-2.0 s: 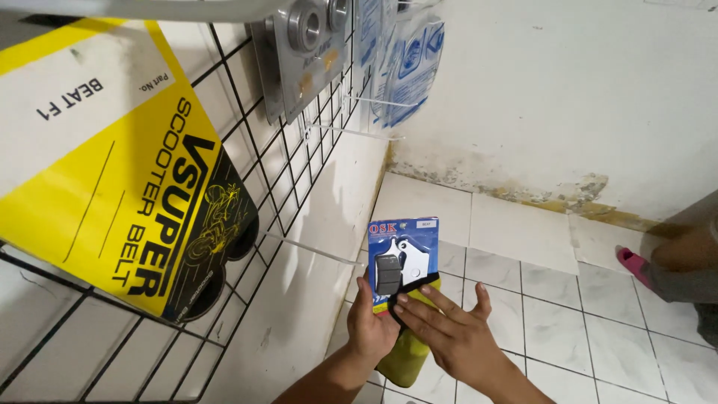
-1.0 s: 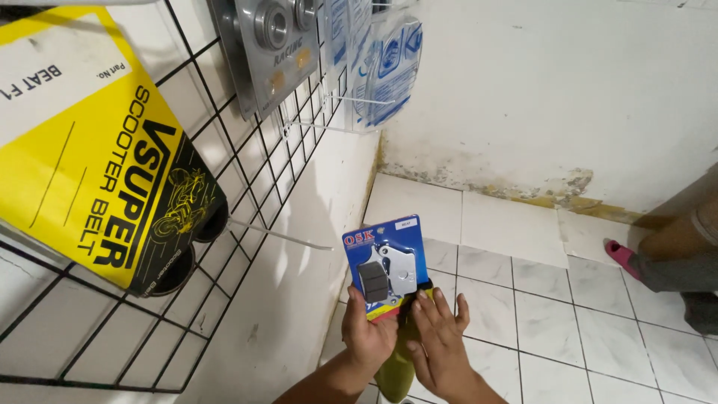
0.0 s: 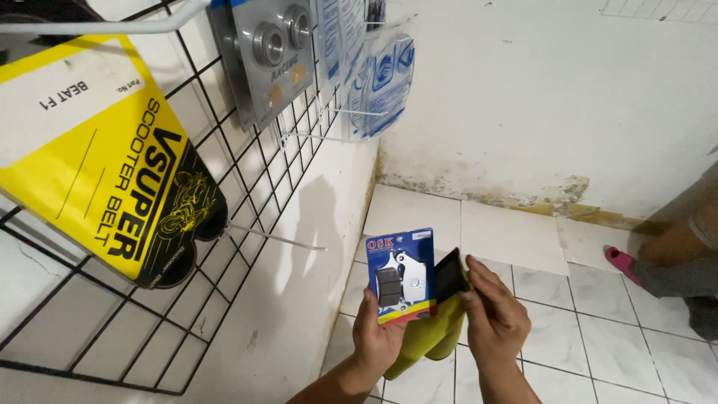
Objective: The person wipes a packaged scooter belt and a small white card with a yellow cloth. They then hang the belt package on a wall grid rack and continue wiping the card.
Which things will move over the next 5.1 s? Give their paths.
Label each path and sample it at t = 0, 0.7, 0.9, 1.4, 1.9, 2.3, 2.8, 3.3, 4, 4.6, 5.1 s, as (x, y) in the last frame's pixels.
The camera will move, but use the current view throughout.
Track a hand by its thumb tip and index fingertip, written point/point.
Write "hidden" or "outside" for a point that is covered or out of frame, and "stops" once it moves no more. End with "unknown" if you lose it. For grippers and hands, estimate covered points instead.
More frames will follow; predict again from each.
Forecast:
blue OSK brake pad package: (402, 276) (401, 266) (413, 267) (387, 270) (383, 274) (388, 286) (388, 287) (389, 258) (386, 264) (401, 254) (402, 239)
yellow cloth with black trim: (434, 320) (401, 302) (405, 310) (400, 315) (399, 317) (403, 324) (404, 322) (384, 312) (399, 324) (417, 322) (416, 318)
left hand: (366, 294)/(393, 276) (358, 289)/(390, 274) (368, 297)/(395, 282) (370, 299)/(393, 277) (369, 301)/(394, 278) (370, 300)/(399, 278) (371, 303)/(398, 281) (353, 292)/(381, 270) (372, 300)/(386, 269) (372, 277)/(393, 254) (398, 270)/(393, 250)
right hand: (459, 295)/(462, 275) (385, 325)/(377, 291) (383, 311)/(382, 271) (385, 294)/(388, 253) (390, 292)/(390, 254) (405, 281)/(396, 256) (408, 285)/(400, 261) (373, 312)/(368, 280) (402, 276)/(418, 232) (421, 283)/(416, 273) (438, 262)/(434, 252)

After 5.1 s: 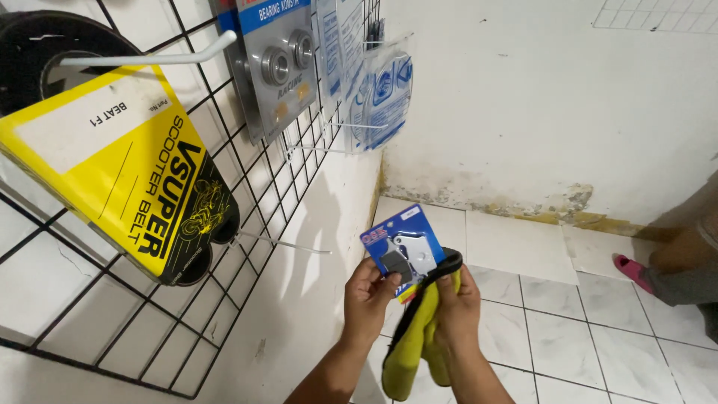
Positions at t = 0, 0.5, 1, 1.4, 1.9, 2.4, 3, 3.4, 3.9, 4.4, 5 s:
blue OSK brake pad package: (403, 250) (396, 245) (394, 245) (395, 244) (397, 245) (402, 246) (410, 254) (409, 262) (410, 261) (412, 274) (415, 280)
yellow cloth with black trim: (420, 329) (409, 319) (400, 321) (399, 317) (401, 323) (420, 311) (417, 326) (425, 312) (421, 311) (433, 306) (437, 308)
left hand: (399, 280)/(394, 262) (392, 274)/(385, 254) (390, 272)/(383, 253) (389, 271)/(383, 249) (389, 272)/(384, 247) (394, 272)/(381, 235) (390, 289)/(378, 241) (389, 294)/(376, 249) (391, 293)/(378, 247) (396, 305)/(396, 259) (401, 311)/(402, 263)
right hand: (439, 272)/(435, 262) (421, 279)/(423, 267) (409, 286)/(413, 278) (407, 287)/(411, 277) (412, 284)/(417, 275) (428, 277)/(426, 276) (435, 275)/(429, 285) (440, 254)/(437, 265) (440, 260)/(436, 267) (437, 257)/(437, 253) (442, 259)/(441, 251)

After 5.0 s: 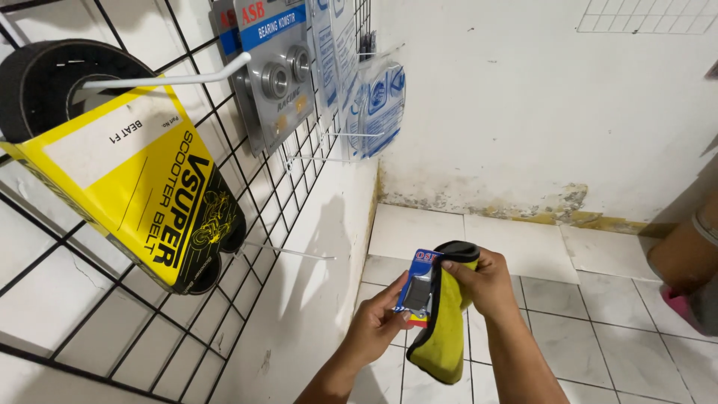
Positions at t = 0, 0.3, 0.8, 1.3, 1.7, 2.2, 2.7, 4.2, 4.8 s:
blue OSK brake pad package: (421, 287) (423, 307) (410, 311) (426, 297) (421, 278) (413, 261) (411, 240) (444, 54) (448, 16)
yellow cloth with black trim: (444, 314) (450, 327) (441, 334) (443, 331) (428, 329) (420, 332) (422, 313) (453, 114) (451, 75)
left hand: (408, 319)/(407, 271) (406, 331)/(422, 286) (408, 331)/(421, 287) (409, 325)/(411, 284) (402, 308)/(387, 268) (402, 300)/(379, 258) (393, 277)/(380, 234) (439, 76)/(428, 46) (447, 39)/(443, 5)
right hand: (446, 265)/(445, 258) (447, 290)/(446, 283) (431, 290)/(438, 282) (460, 278)/(458, 269) (449, 280)/(446, 284) (428, 296)/(430, 287) (436, 265)/(432, 270) (456, 76)/(451, 81) (454, 36)/(449, 44)

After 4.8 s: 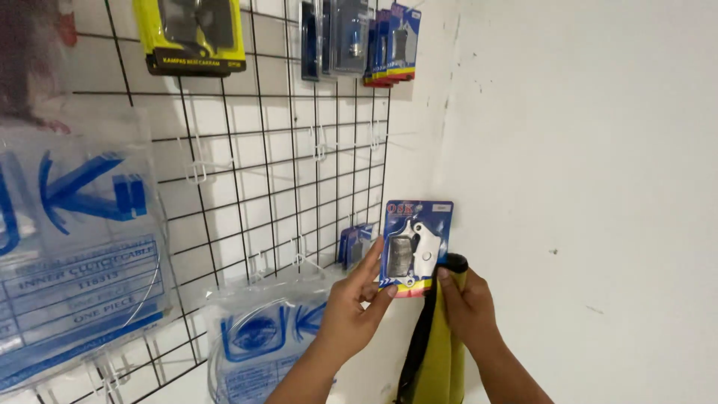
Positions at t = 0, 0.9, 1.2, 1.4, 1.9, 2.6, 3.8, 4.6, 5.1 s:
blue OSK brake pad package: (415, 248) (412, 145) (401, 113) (401, 93) (392, 64) (381, 70) (381, 76) (410, 117) hidden
yellow cloth with black trim: (438, 342) (437, 240) (429, 216) (425, 200) (418, 174) (407, 177) (401, 181) (450, 248) (401, 334)
blue OSK brake pad package: (360, 245) (360, 245) (360, 245) (360, 245) (360, 245) (360, 245) (360, 245) (360, 245) (371, 283)
left hand: (391, 295)/(379, 239) (390, 174)/(377, 134) (387, 142)/(375, 104) (393, 123)/(378, 81) (379, 92)/(364, 54) (372, 93)/(356, 58) (369, 109)/(355, 75) (404, 188)/(417, 168) (388, 315)/(361, 301)
right hand: (444, 274)/(438, 283) (424, 153)/(421, 170) (412, 122)/(409, 137) (411, 100)/(407, 118) (404, 71)/(400, 88) (390, 77)/(387, 93) (386, 91)/(386, 106) (418, 191)/(418, 200) (385, 295)/(384, 284)

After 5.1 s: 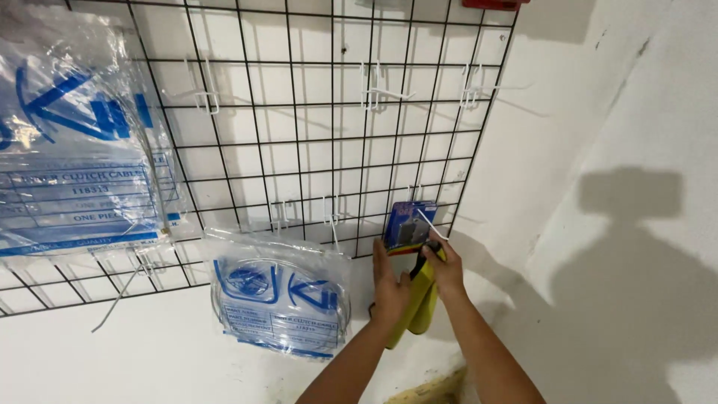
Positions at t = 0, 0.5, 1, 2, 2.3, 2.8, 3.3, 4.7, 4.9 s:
yellow cloth with black trim: (417, 297) (417, 325) (460, 379) outside outside outside outside outside outside
blue OSK brake pad package: (412, 227) (415, 239) (448, 283) outside outside outside outside outside outside
left hand: (404, 272)/(381, 240) (402, 271)/(389, 243) (438, 305)/(432, 280) outside/(303, 365) outside outside outside outside outside
right hand: (424, 248)/(431, 236) (431, 252)/(438, 247) (482, 301)/(482, 293) outside outside outside outside outside outside

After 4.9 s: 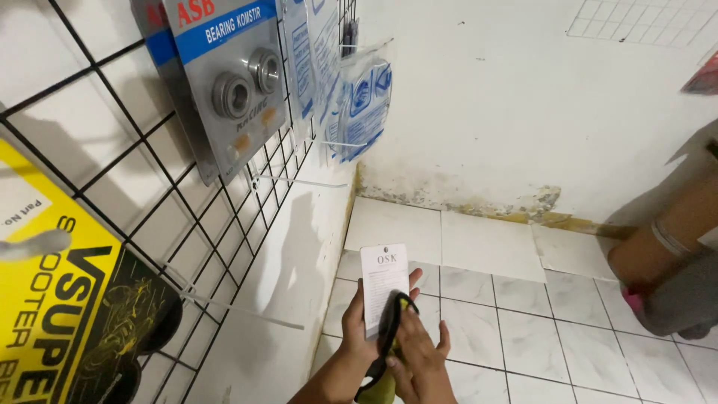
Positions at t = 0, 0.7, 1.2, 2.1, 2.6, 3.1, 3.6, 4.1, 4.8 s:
yellow cloth with black trim: (387, 350) (397, 358) (397, 359) (389, 355) (403, 375) (395, 383) (397, 388) outside outside
blue OSK brake pad package: (386, 288) (408, 297) (413, 302) (420, 304) (393, 303) (395, 313) (401, 320) (421, 334) hidden
left hand: (363, 282)/(394, 261) (383, 285)/(430, 288) (388, 291)/(428, 275) (392, 299)/(438, 291) (367, 294)/(410, 274) (370, 308)/(411, 282) (374, 313)/(407, 283) (394, 359)/(408, 315) (405, 360)/(420, 320)
right hand: (389, 357)/(394, 318) (399, 359)/(402, 323) (385, 382)/(392, 343) (382, 365)/(393, 326) (412, 368)/(404, 343) (406, 391)/(400, 363) outside/(395, 364) (387, 391)/(401, 341) (404, 383)/(419, 327)

